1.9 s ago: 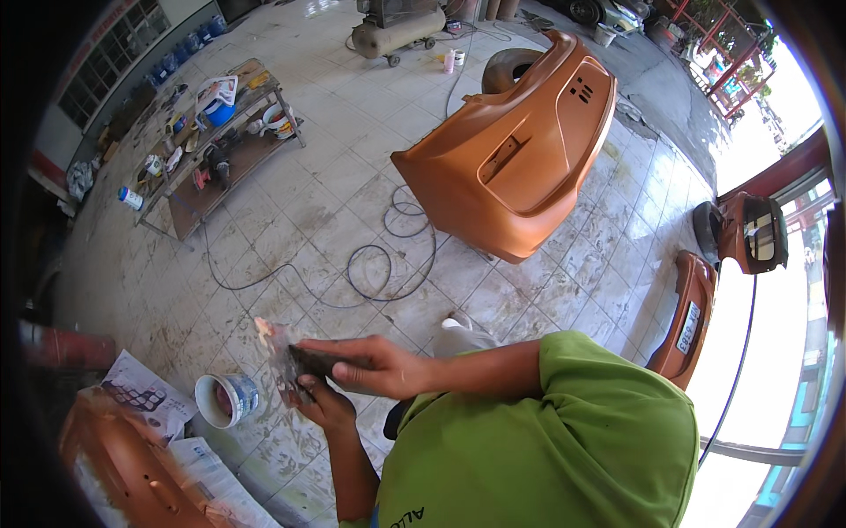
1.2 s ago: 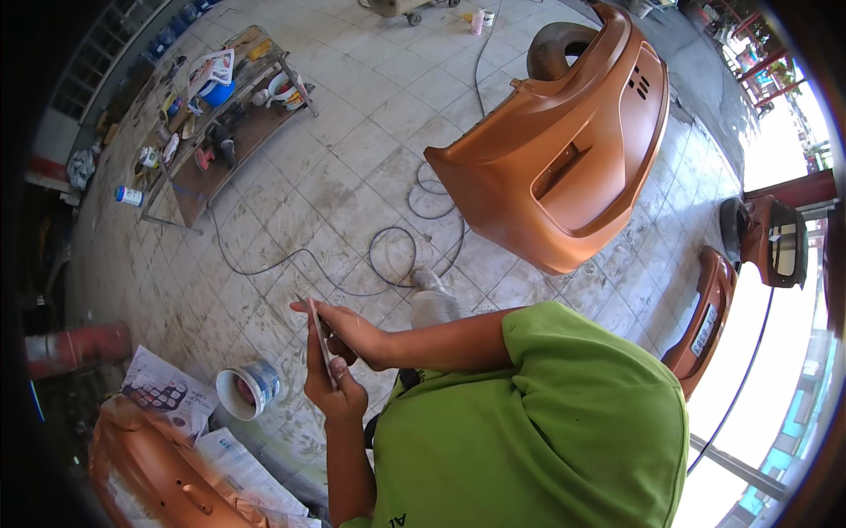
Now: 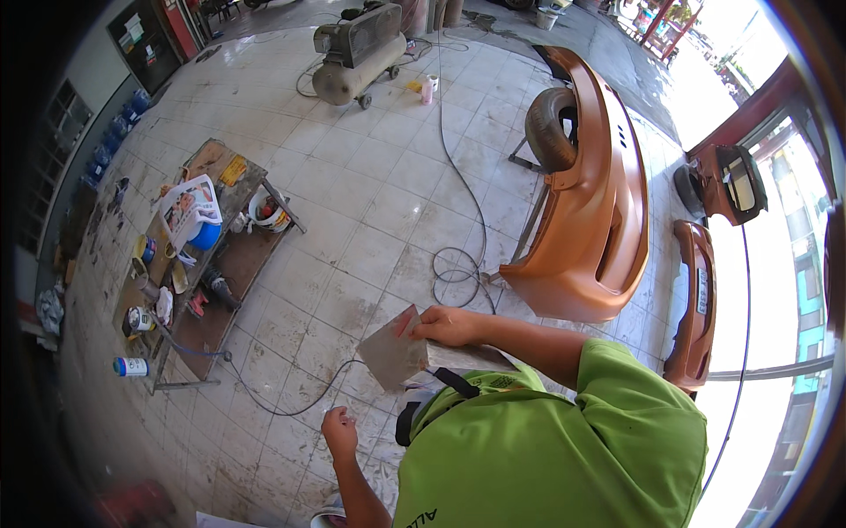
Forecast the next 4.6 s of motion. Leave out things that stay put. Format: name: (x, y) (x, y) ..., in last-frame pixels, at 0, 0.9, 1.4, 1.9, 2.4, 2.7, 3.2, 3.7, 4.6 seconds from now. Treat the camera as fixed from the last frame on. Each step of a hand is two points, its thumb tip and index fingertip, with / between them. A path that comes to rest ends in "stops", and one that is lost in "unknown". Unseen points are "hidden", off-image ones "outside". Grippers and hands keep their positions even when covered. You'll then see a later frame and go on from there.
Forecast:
metal spreader plate with red smear: (394, 350) (337, 275) (359, 116) (311, 112) (319, 66) (302, 38) (270, 28) (252, 23) (266, 4)
plain metal spreader plate: (465, 359) (398, 299) (421, 138) (349, 127) (341, 76) (318, 44) (297, 27) (277, 26) outside
left hand: (357, 414)/(344, 407) (324, 226)/(327, 234) (289, 230)/(287, 229) (268, 157)/(268, 151) (329, 53)/(330, 58) (302, 35)/(302, 41) (262, 65)/(254, 64) (258, 21)/(256, 21) (269, 3)/(270, 3)
right hand: (408, 338)/(417, 344) (344, 256)/(364, 268) (382, 105)/(377, 128) (322, 99)/(323, 118) (327, 57)/(333, 73) (309, 32)/(311, 42) (283, 24)/(284, 28) (278, 18)/(276, 26) outside

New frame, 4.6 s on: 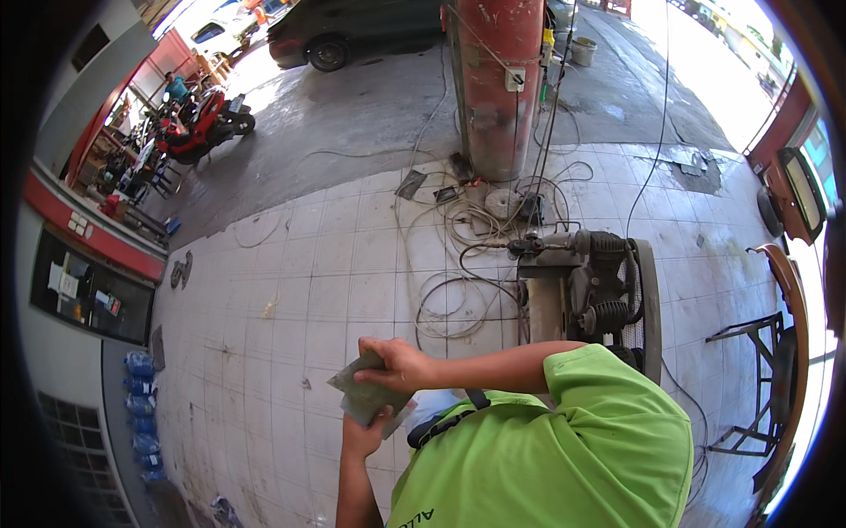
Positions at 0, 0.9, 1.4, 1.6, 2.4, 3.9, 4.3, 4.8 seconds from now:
metal spreader plate with red smear: (377, 409) (353, 183) (355, 146) (366, 140) (432, 116) outside outside outside
plain metal spreader plate: (366, 384) hidden hidden hidden hidden hidden hidden outside
left hand: (384, 406)/(374, 388) (346, 185)/(344, 184) (353, 146)/(350, 147) (364, 140)/(361, 142) (432, 122)/(440, 127) outside outside outside
right hand: (358, 372)/(370, 358) (469, 270)/(476, 276) (514, 106)/(528, 113) (517, 102)/(522, 109) (431, 114)/(453, 120) outside outside outside

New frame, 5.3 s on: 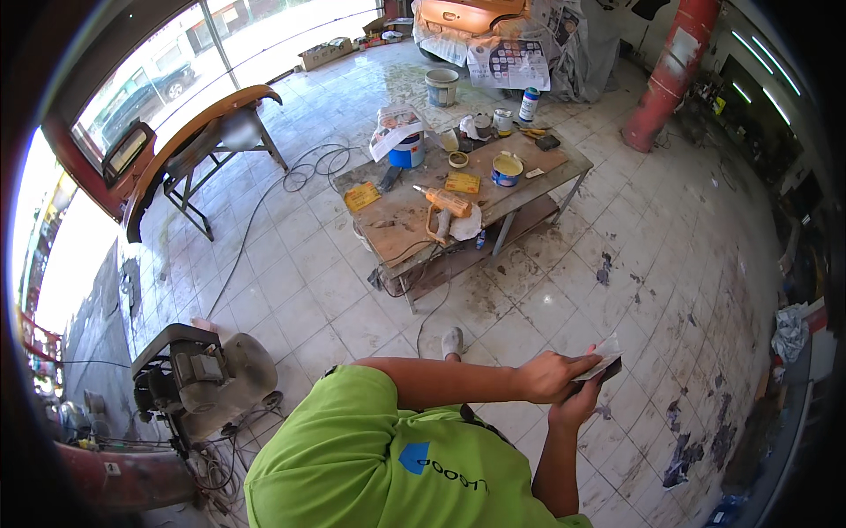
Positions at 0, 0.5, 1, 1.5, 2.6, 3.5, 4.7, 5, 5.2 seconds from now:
metal spreader plate with red smear: (599, 356) (476, 358) (400, 353) hidden (465, 193) (469, 183) (479, 141) (480, 170) (472, 177)
plain metal spreader plate: (601, 374) (603, 298) (570, 190) (507, 166) (508, 162) (528, 130) (513, 170) (505, 179) (509, 168)
left hand: (572, 384)/(599, 352) (495, 262)/(496, 257) (421, 351)/(420, 360) (526, 322)/(516, 332) (461, 190)/(447, 190) (464, 178)/(457, 178) (472, 139)/(463, 138) (475, 168)/(465, 168) (468, 175)/(461, 179)
right hand: (605, 373)/(599, 350) (605, 299)/(607, 294) (578, 187)/(574, 190) (511, 170)/(507, 166) (513, 162)/(505, 159) (534, 130)/(528, 124) (508, 164)/(505, 167) (501, 174)/(497, 177) (512, 162)/(504, 162)

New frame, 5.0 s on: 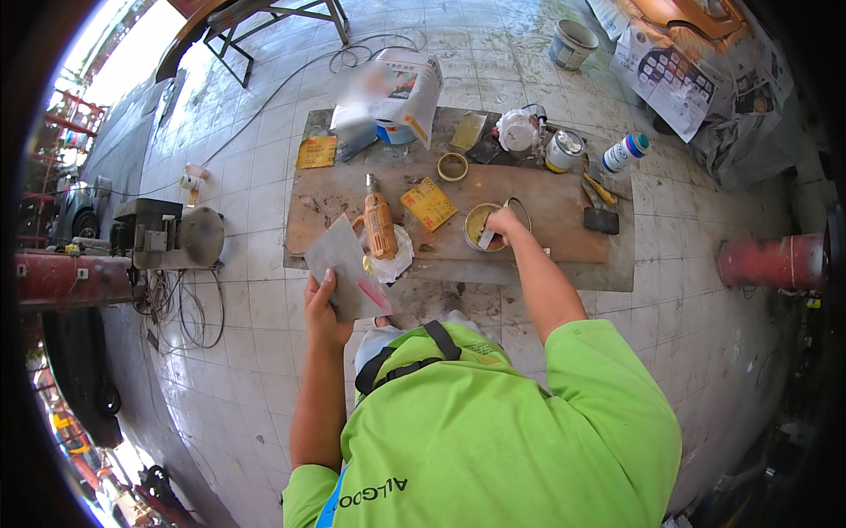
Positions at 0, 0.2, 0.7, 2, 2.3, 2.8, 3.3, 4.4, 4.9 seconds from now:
metal spreader plate with red smear: (346, 271) (341, 267) (440, 222) (460, 256) (394, 266) (345, 291) (298, 310) (273, 338) (252, 347)
plain metal spreader plate: (488, 235) (495, 231) (535, 233) (481, 221) (416, 230) (340, 238) hidden hidden hidden
small white hardener tube: (537, 253) (537, 253) (537, 253) (537, 253) (537, 253) (514, 264) (344, 258) (266, 312) (237, 334)
left hand: (329, 271)/(332, 253) (325, 269)/(331, 257) (428, 219)/(429, 212) (443, 260)/(451, 249) (382, 269)/(392, 257) (325, 297)/(336, 280) (284, 315)/(294, 303) (260, 338)/(273, 332) (243, 345)/(253, 341)
right hand: (486, 226)/(483, 223) (503, 227)/(499, 216) (547, 257)/(538, 219) (465, 295)/(466, 264) (520, 262)/(518, 254) (510, 273)/(513, 256) (359, 261)/(351, 247) (288, 304)/(285, 299) (252, 324)/(249, 315)

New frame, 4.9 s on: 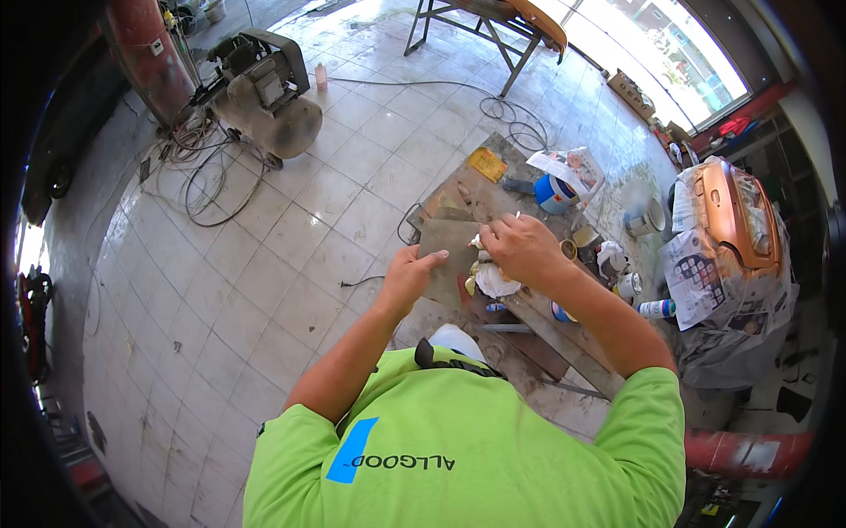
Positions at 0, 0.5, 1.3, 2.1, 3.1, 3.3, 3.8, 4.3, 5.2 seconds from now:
metal spreader plate with red smear: (448, 260) (418, 204) (387, 105) (354, 39) (357, 15) (351, 8) (345, 22) (349, 36) (334, 34)
plain metal spreader plate: hidden (429, 165) (426, 97) (422, 29) (394, 29) (387, 52) (409, 54) (390, 27) (418, 40)
small white hardener tube: (481, 240) (479, 184) (480, 202) stops
left hand: (443, 252)/(448, 256) (407, 193)/(413, 199) (378, 97)/(387, 103) (350, 34)/(359, 35) (354, 16)/(358, 14) (345, 10)/(348, 8) (336, 22)/(342, 20) (347, 32)/(357, 31) (331, 26)/(346, 30)
right hand: (494, 245)/(492, 236) (478, 189)/(475, 171) (426, 93)/(427, 89) (412, 45)/(400, 34) (380, 49)/(368, 30) (375, 70)/(361, 54) (404, 74)/(391, 54) (375, 45)/(363, 38) (412, 60)/(390, 48)

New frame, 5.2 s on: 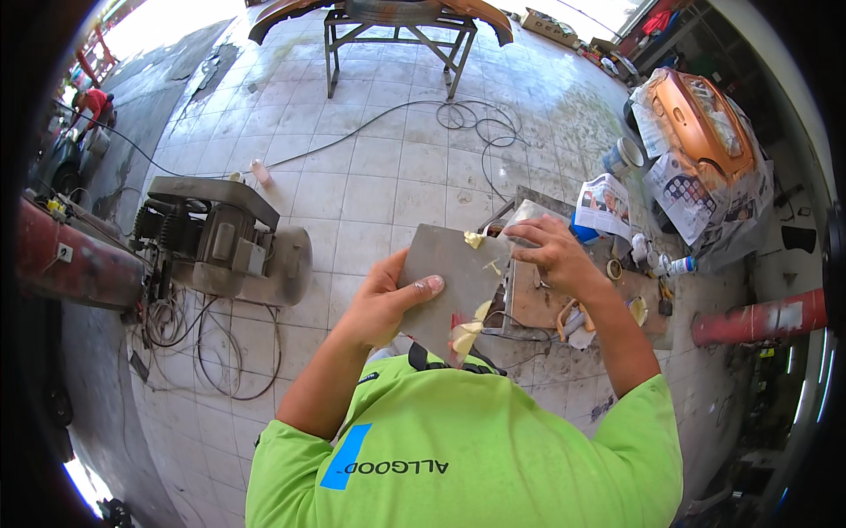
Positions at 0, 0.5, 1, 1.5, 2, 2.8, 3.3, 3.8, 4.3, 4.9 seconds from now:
metal spreader plate with red smear: (453, 290) (417, 249) (384, 167) (432, 68) (432, 25) (433, 10) outside outside outside outside
plain metal spreader plate: (531, 220) (472, 244) (446, 205) (465, 100) (467, 55) (471, 21) (462, 8) (454, 6) outside outside
left hand: (438, 278)/(447, 258) (414, 250)/(416, 232) (377, 168)/(374, 158) (428, 70)/(420, 65) (432, 27)/(426, 24) (432, 9)/(430, 9) outside outside outside outside
right hand: (538, 257)/(502, 245) (473, 285)/(443, 267) (452, 246)/(428, 219) (476, 130)/(448, 110) (477, 76)/(455, 58) (476, 29)/(465, 14) (470, 13)/(472, 6) (461, 12)/(452, 3) outside outside

